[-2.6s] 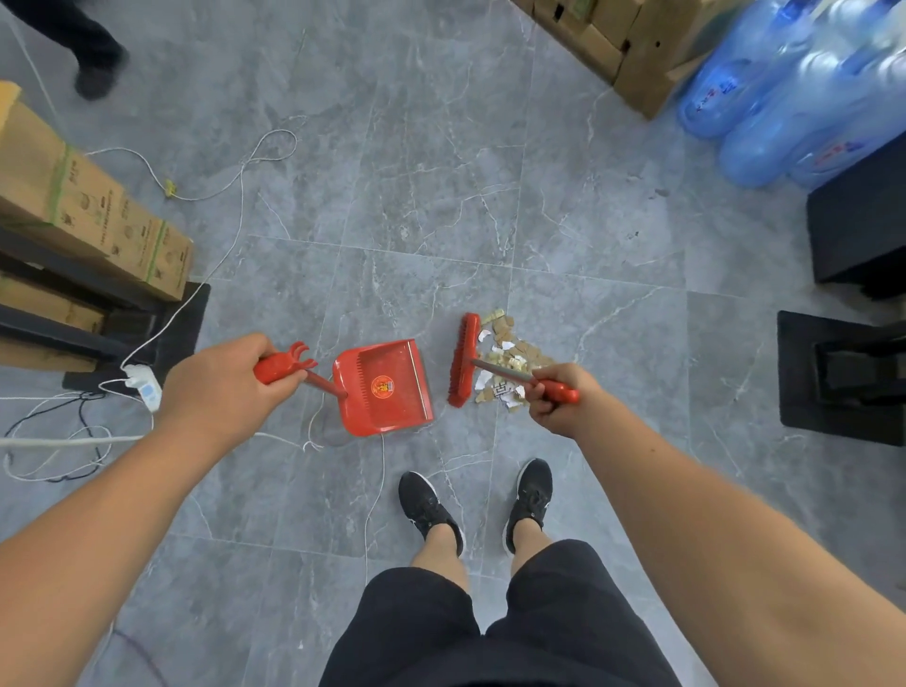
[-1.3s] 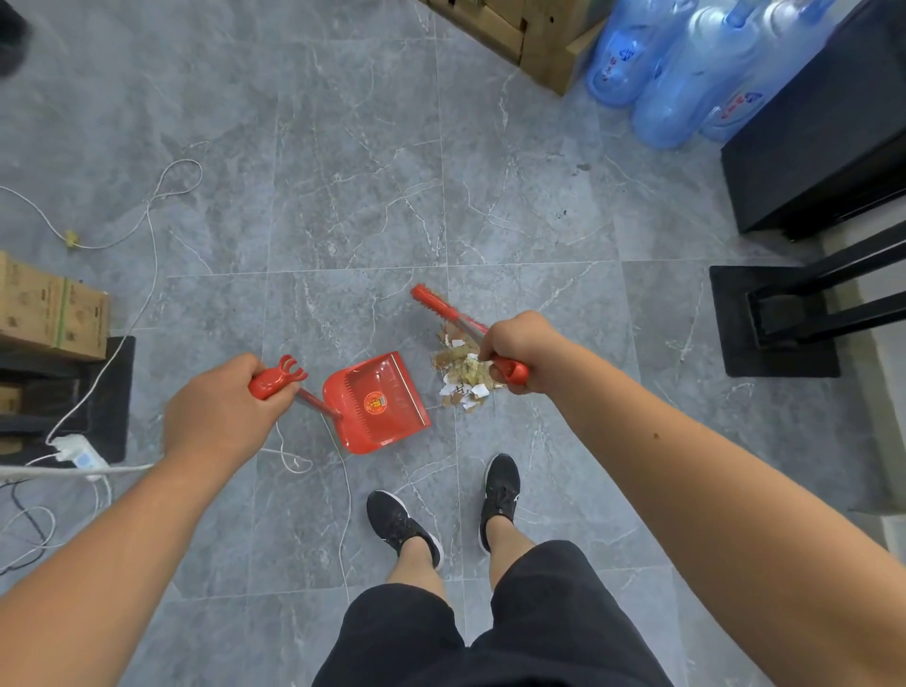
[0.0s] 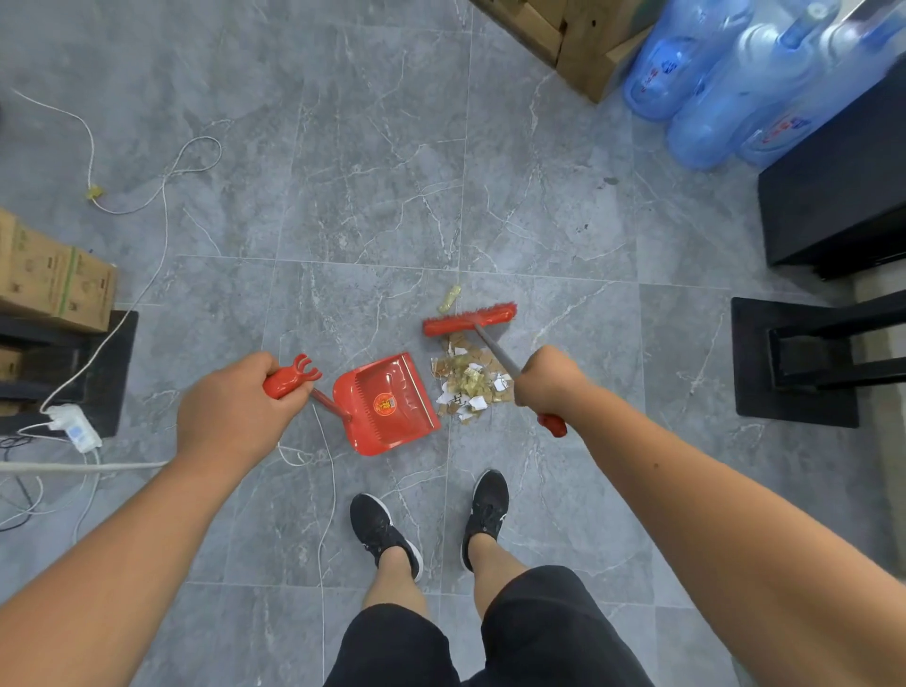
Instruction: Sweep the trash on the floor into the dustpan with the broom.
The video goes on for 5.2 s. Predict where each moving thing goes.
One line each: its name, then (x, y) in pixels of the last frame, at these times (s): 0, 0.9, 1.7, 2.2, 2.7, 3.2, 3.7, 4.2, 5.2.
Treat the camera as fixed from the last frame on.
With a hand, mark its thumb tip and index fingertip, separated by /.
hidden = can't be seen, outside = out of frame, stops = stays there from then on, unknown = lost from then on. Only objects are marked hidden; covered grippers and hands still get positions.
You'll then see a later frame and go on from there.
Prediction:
red broom with metal handle: (486, 337) (475, 356) (443, 390) (457, 348) (450, 315) (465, 362) (456, 404) (448, 421) (427, 441)
red long-handled dustpan: (382, 404) (350, 402) (337, 397) (368, 400) (371, 394) (362, 407) (345, 426) (316, 436) (314, 414)
pile of paper and cardboard scraps: (470, 380) (470, 380) (470, 380) (470, 380) (470, 380) (470, 380) (460, 397) (452, 406) (443, 401)
left hand: (309, 384)/(279, 393) (283, 381)/(253, 392) (280, 379)/(245, 390) (303, 379)/(273, 387) (303, 382)/(272, 393) (311, 392)/(279, 396) (309, 411)/(275, 411) (270, 410)/(238, 408) (289, 389)/(268, 378)
right hand: (536, 393)/(533, 395) (530, 430)/(526, 431) (530, 472)/(530, 470) (509, 422)/(503, 427) (483, 374)/(477, 375) (517, 431)/(518, 421) (515, 490)/(518, 482) (513, 521)/(511, 519) (421, 507)/(410, 516)

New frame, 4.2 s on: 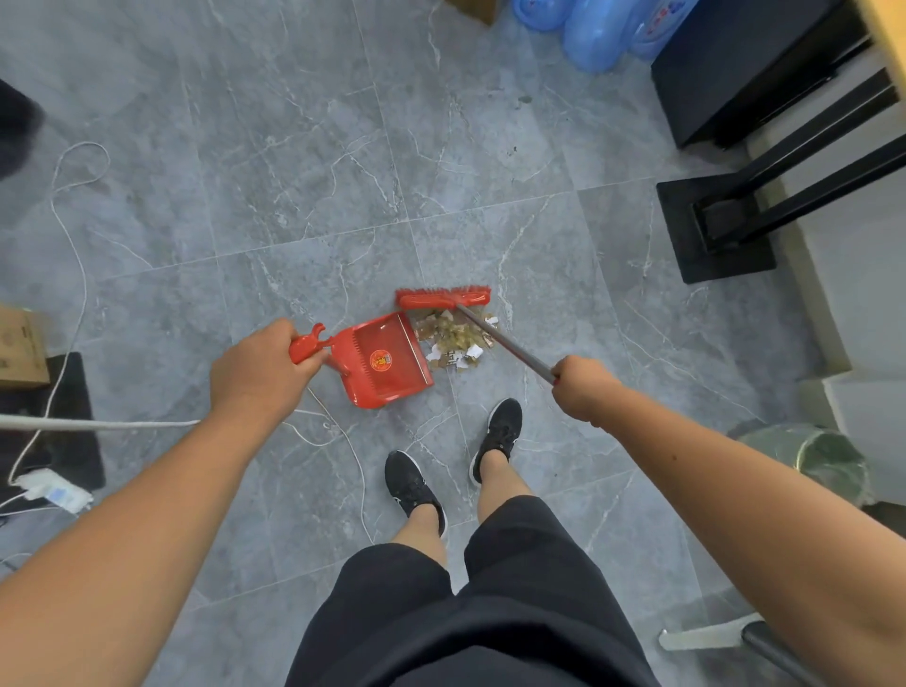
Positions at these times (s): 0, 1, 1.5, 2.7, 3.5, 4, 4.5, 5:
red broom with metal handle: (481, 323) (469, 346) (428, 363) (434, 371) (435, 400) (383, 410) (399, 399) (386, 409)
red long-handled dustpan: (378, 360) (361, 348) (350, 356) (351, 375) (343, 402) (335, 403) stops
pile of paper and cardboard scraps: (453, 339) (432, 336) (391, 352) (361, 386) (363, 404) (342, 406) stops
left hand: (327, 348)/(296, 354) (330, 331)/(306, 327) (338, 342)/(321, 331) (340, 367)/(332, 359) (289, 389)/(264, 399) (291, 381)/(278, 388) stops
right hand: (567, 384)/(562, 387) (481, 404)/(477, 412) (445, 434)/(441, 427) (469, 445)/(464, 443) (441, 454)/(436, 450) (408, 465)/(405, 467) (435, 467)/(434, 469) (416, 473)/(415, 480)

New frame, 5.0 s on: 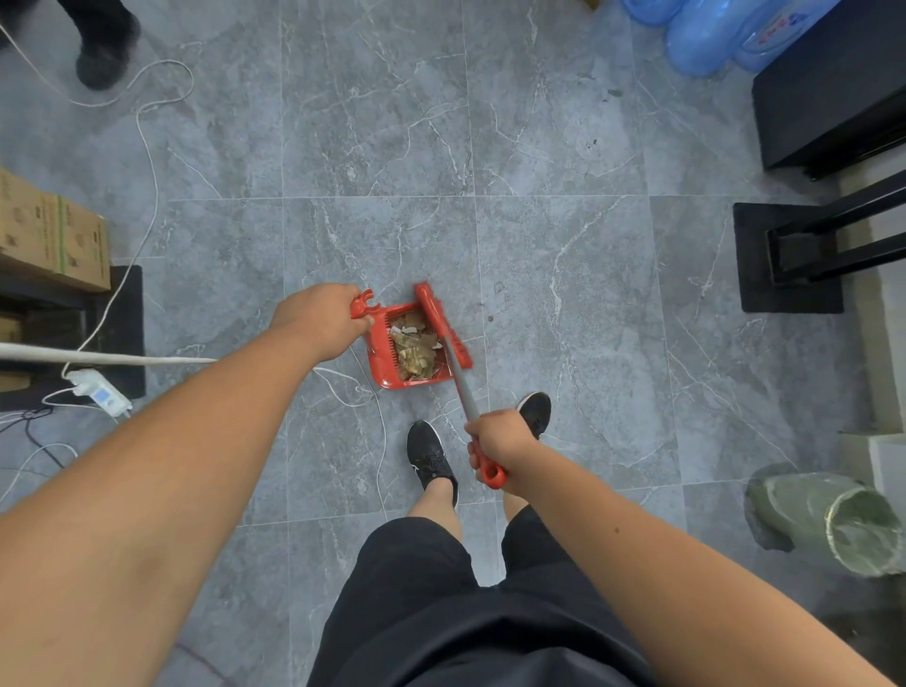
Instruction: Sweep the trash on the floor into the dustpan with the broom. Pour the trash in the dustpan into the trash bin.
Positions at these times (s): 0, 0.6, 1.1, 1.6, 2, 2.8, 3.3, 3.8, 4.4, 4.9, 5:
red broom with metal handle: (454, 365) (499, 356) (604, 360) (773, 402) outside outside outside outside outside outside outside
red long-handled dustpan: (406, 346) (418, 347) (516, 318) (737, 323) outside outside outside outside outside outside outside
pile of paper and cardboard scraps: (415, 353) (422, 347) (494, 314) (639, 307) (780, 363) outside outside outside outside outside outside
left hand: (372, 315)/(356, 317) (371, 317)/(342, 326) (464, 238)/(432, 240) (726, 234)/(693, 226) outside outside outside outside outside outside outside
right hand: (473, 434)/(473, 440) (526, 447)/(526, 448) (611, 447)/(609, 448) (750, 477)/(750, 474) (905, 559)/outside outside outside outside outside outside outside

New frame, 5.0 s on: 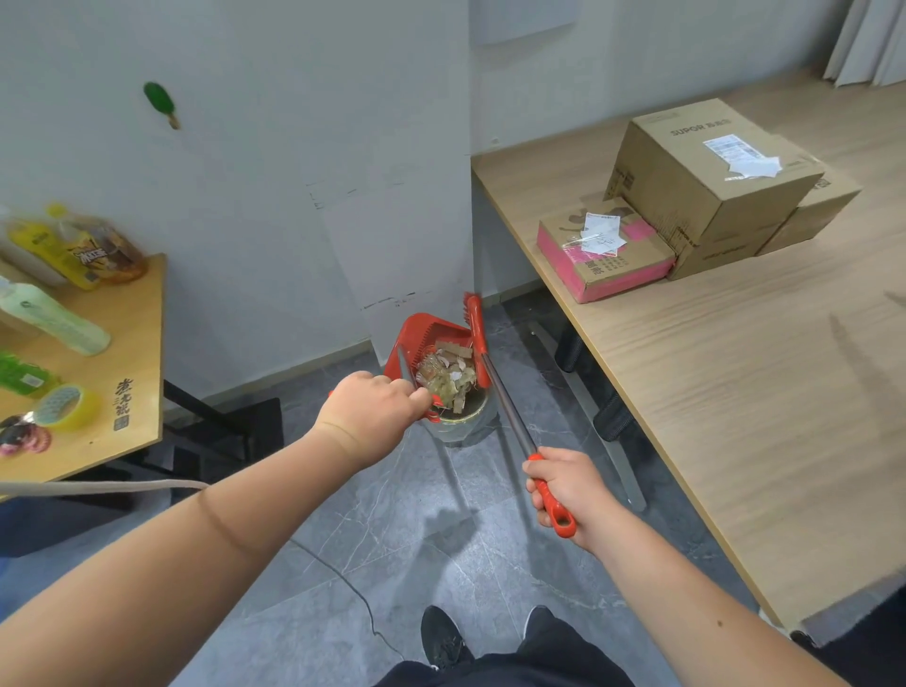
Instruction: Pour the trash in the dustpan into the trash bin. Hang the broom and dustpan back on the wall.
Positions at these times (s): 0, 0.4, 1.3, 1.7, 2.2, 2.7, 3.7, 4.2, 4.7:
red broom with metal handle: (501, 392) (504, 398) (491, 386) (495, 393) (513, 412) (528, 408) (490, 350) (385, 270) (214, 191)
red long-handled dustpan: (428, 356) (430, 354) (423, 344) (417, 348) (431, 340) (453, 348) (437, 381) (382, 377) (240, 371)
pile of paper and cardboard scraps: (446, 377) (448, 380) (460, 390) stops
left hand: (376, 425)/(393, 418) (368, 438)/(394, 426) (363, 411)/(387, 400) (348, 414)/(371, 400) (403, 384)/(423, 382) (422, 364)/(434, 363) (386, 285)/(383, 277) (298, 206)/(277, 197) (189, 113)/(112, 117)
right hand: (525, 472)/(530, 451) (523, 480)/(527, 471) (507, 472)/(517, 462) (517, 478)/(517, 462) (534, 491)/(534, 484) (546, 486)/(552, 479) (492, 312)/(478, 318) (346, 42)/(340, 196) outside/(126, 14)

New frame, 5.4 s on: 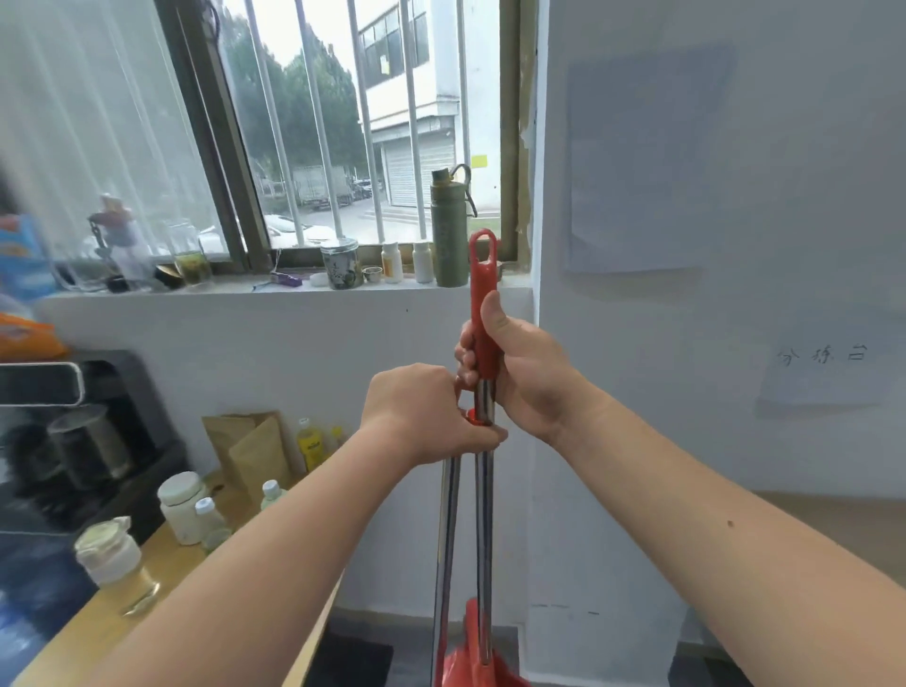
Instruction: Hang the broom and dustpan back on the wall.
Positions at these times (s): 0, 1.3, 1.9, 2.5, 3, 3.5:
red broom with metal handle: (484, 489) (424, 440) (432, 451) (439, 478) stops
red long-handled dustpan: (456, 669) (425, 521) (424, 520) (429, 541) (435, 537) (433, 528)
left hand: (504, 427)/(446, 424) (439, 432)/(419, 435) (443, 447)/(430, 447) (449, 461)/(439, 464) stops
right hand: (482, 295)/(465, 343) (419, 372)/(418, 397) (432, 392)/(428, 418) (446, 419)/(437, 432) stops

